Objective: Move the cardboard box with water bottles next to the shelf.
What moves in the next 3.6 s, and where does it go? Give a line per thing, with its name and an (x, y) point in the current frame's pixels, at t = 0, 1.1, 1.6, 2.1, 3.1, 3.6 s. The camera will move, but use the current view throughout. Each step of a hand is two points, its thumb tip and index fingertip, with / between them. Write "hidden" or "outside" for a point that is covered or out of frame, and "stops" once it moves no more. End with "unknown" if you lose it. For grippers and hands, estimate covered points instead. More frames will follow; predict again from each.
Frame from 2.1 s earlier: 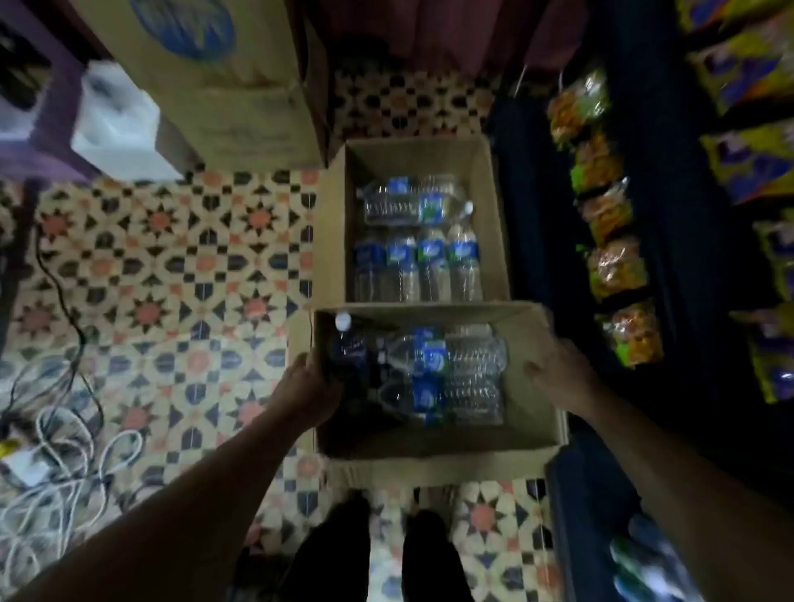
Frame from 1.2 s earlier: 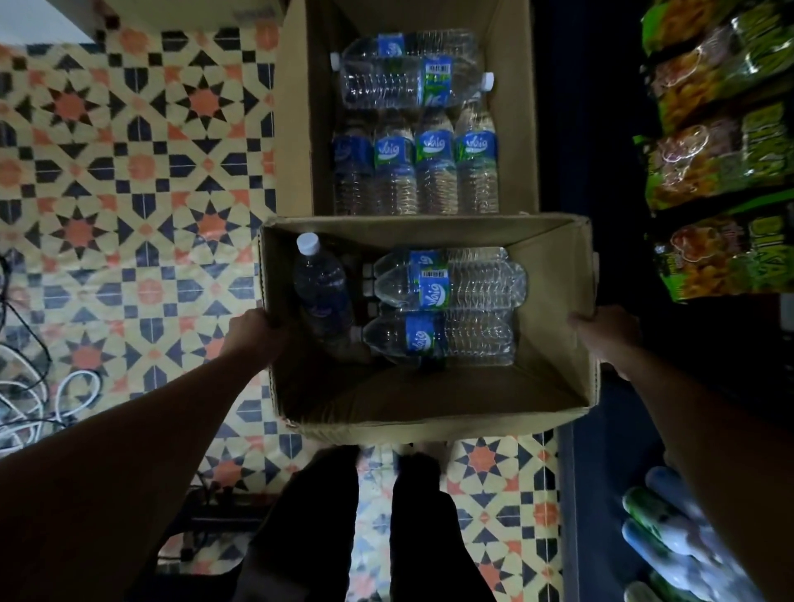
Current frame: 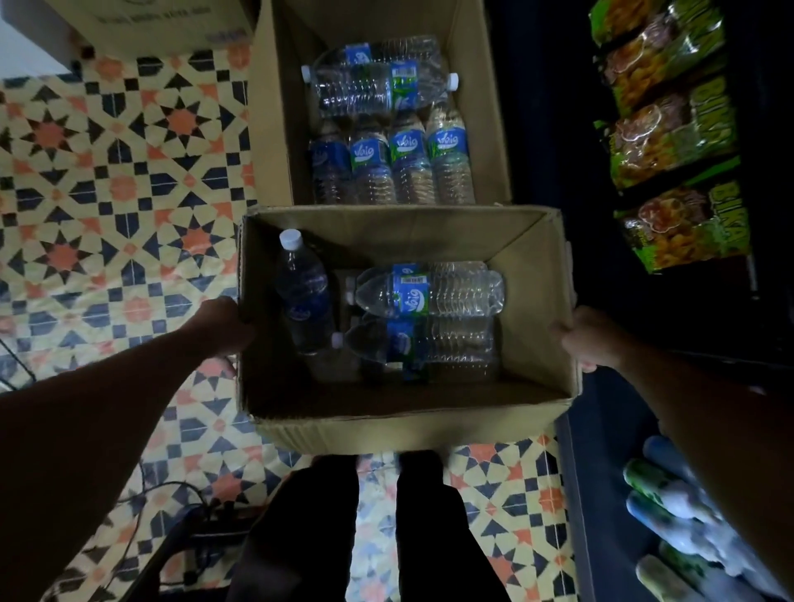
wide cardboard box of water bottles: (407, 323) (399, 383) (432, 443) (455, 492) (461, 484) (469, 483)
left hand: (245, 332)/(240, 329) (296, 319)/(280, 318) unknown
right hand: (551, 323)/(564, 332) (543, 537)/(545, 545) outside outside outside outside

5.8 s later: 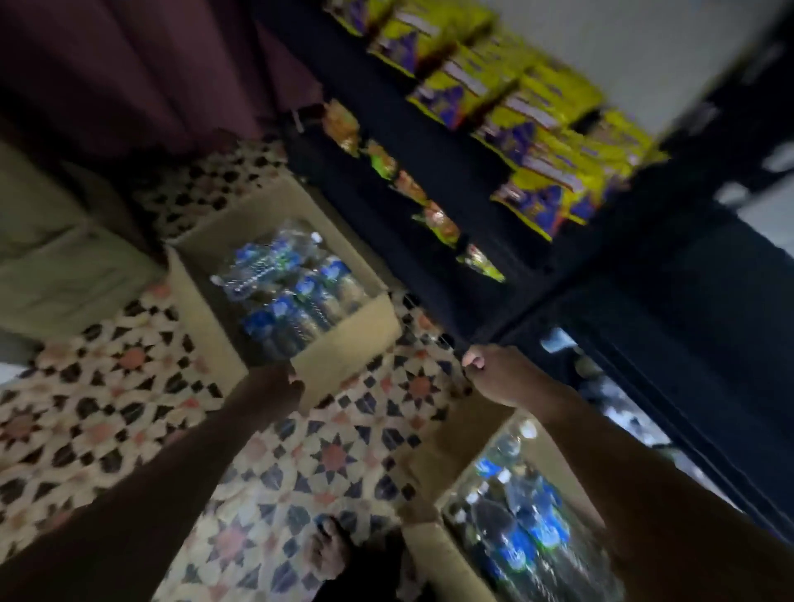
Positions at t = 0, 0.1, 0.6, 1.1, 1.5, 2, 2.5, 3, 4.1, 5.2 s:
squarish cardboard box of six water bottles: (283, 292) (283, 292) (283, 292) (307, 303) (318, 299) (314, 307) (298, 358) (287, 411) (267, 444) (264, 445)
left hand: (298, 374)/(290, 377) (261, 368)/(255, 368) (198, 317)/(180, 315) (245, 317)/(217, 321) (226, 310)/(216, 320) (210, 324)/(206, 328) (176, 373)/(169, 375) (147, 452)/(131, 461) (146, 529)/(139, 537) (142, 526)/(142, 535)
right hand: (472, 369)/(469, 365) (435, 340)/(431, 336) (348, 254)/(349, 246) (339, 261)/(353, 234) (342, 250)/(360, 251) (339, 256)/(352, 259) (330, 298)/(341, 300) (323, 346)/(337, 346) (311, 415)/(327, 412) (306, 421)/(323, 422)

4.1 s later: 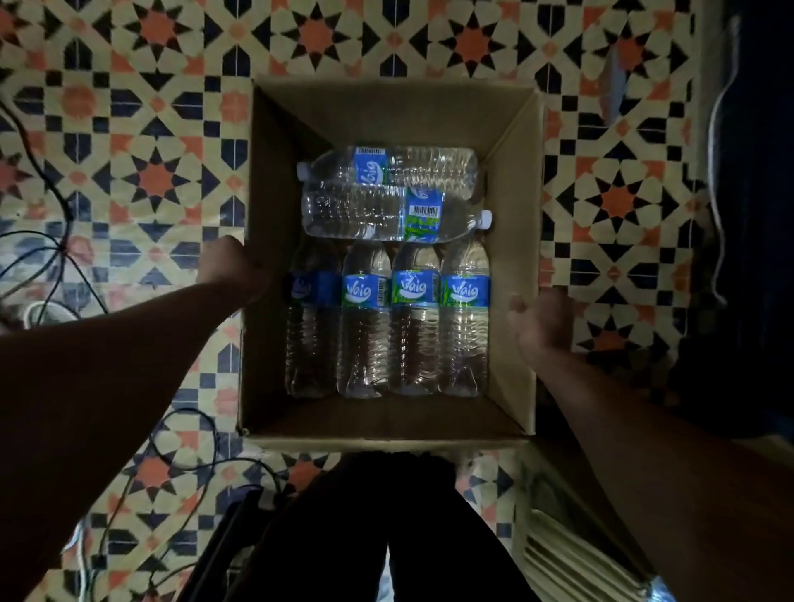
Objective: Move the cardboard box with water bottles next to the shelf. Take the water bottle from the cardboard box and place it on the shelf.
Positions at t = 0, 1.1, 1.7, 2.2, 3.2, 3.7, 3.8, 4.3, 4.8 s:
clear water bottle with blue label: hidden hidden hidden hidden outside outside outside outside (589, 601)
left hand: (256, 266)/(243, 268) (252, 259)/(246, 268) (289, 270)/(270, 251) (699, 384)/(679, 361) outside outside/(616, 573) outside/(599, 567) outside/(600, 577) outside/(593, 567)
right hand: (521, 292)/(537, 303) (506, 294)/(519, 309) (535, 324)/(536, 343) (770, 549)/(775, 509) outside outside outside outside outside

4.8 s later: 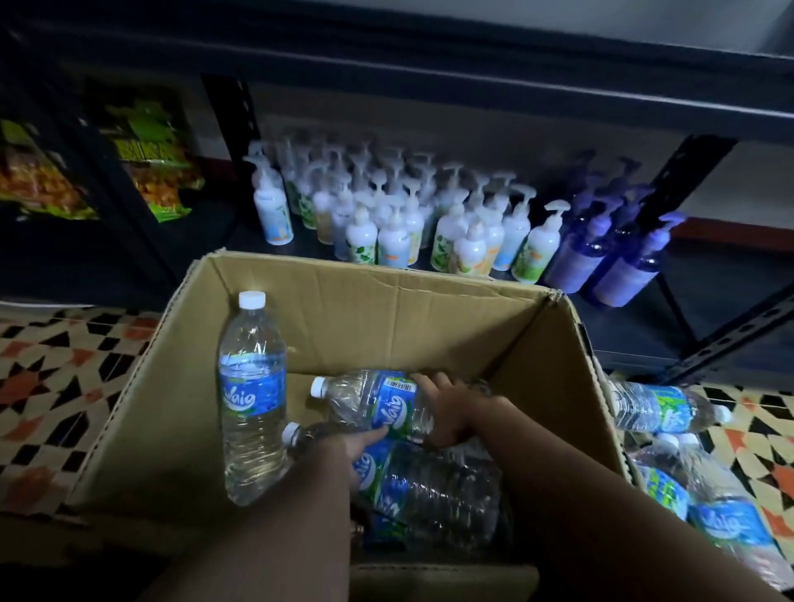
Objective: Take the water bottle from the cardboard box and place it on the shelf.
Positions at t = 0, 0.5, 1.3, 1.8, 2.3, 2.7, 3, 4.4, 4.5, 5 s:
clear water bottle with blue label: (409, 408) (409, 408) (421, 416) (463, 390) outside hidden hidden outside outside outside
clear water bottle with blue label: (395, 477) (390, 470) (356, 448) (343, 359) (498, 101) outside outside outside outside outside
left hand: (409, 431)/(377, 458) (395, 424)/(394, 440) (382, 410)/(334, 429) (392, 363)/(314, 327) (640, 125)/(431, 43) outside outside outside outside outside
right hand: (419, 449)/(415, 369) (416, 437)/(428, 381) (407, 444)/(426, 392) (431, 423)/(459, 367) (581, 239)/(731, 106) outside outside outside outside outside

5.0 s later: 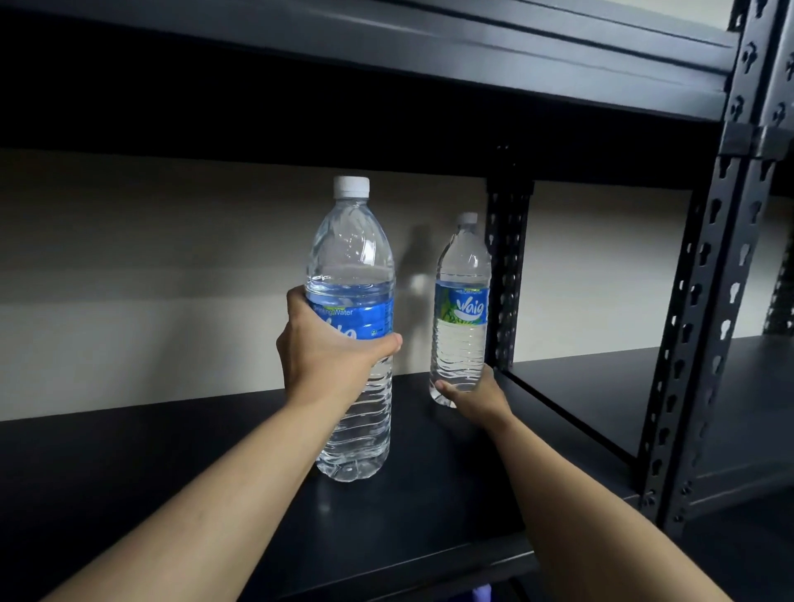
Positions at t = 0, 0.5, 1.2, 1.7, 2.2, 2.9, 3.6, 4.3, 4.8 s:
clear water bottle with blue label: (351, 330) (364, 334) (366, 327) (365, 318) (370, 317) (370, 317) (370, 316) (372, 316) (382, 321)
left hand: (403, 335)/(335, 297) (413, 328)/(350, 297) (409, 372)/(351, 335) (405, 398)/(346, 369) (395, 408)/(354, 373) (391, 402)/(357, 384) (394, 405)/(361, 385) (392, 416)/(331, 376) (257, 572)/(262, 550)
right hand: (432, 384)/(462, 370) (469, 427)/(490, 405) (470, 432)/(487, 407) (471, 431)/(488, 405) (471, 431)/(489, 405) (471, 428)/(492, 407) (472, 429)/(493, 408) (473, 429)/(497, 415) (427, 525)/(432, 500)

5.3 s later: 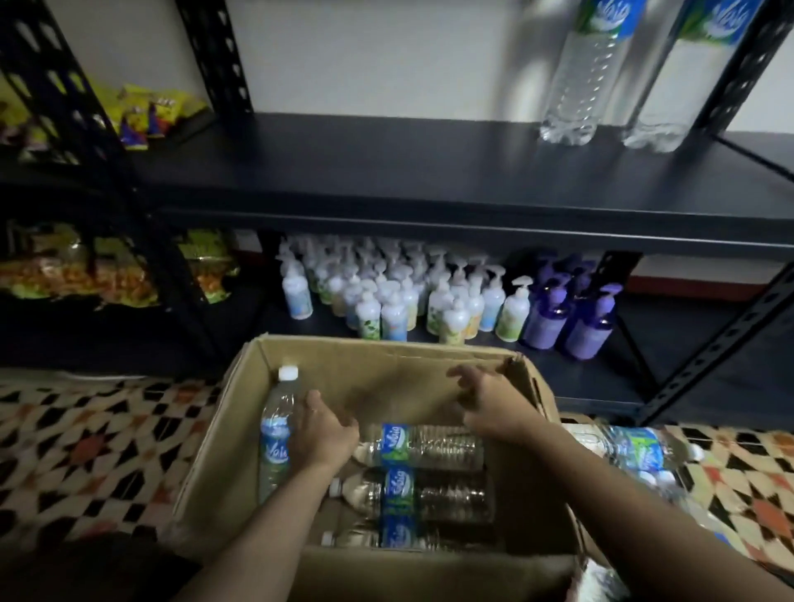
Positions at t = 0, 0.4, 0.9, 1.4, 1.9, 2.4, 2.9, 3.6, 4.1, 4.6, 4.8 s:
clear water bottle with blue label: (278, 434) (278, 434) (296, 443) (304, 441) (330, 409) (325, 401) (331, 335) outside outside outside outside
clear water bottle with blue label: (416, 494) (416, 494) (412, 491) (410, 494) (407, 493) (407, 481) (420, 390) (568, 99) outside (514, 22) (506, 24)
left hand: (352, 419)/(321, 398) (328, 464)/(272, 485) (330, 472)/(274, 456) (331, 472)/(290, 457) (351, 451)/(316, 423) (347, 439)/(314, 415) (372, 372)/(329, 355) (523, 93)/(421, 65) outside (446, 17)/outside (450, 22)/outside
right hand: (455, 410)/(448, 376) (405, 488)/(407, 447) (413, 505)/(413, 473) (413, 520)/(407, 471) (411, 512)/(405, 469) (403, 509)/(397, 448) (395, 413)/(429, 374) (506, 113)/(578, 54) outside (479, 28)/outside (473, 34)/(537, 3)

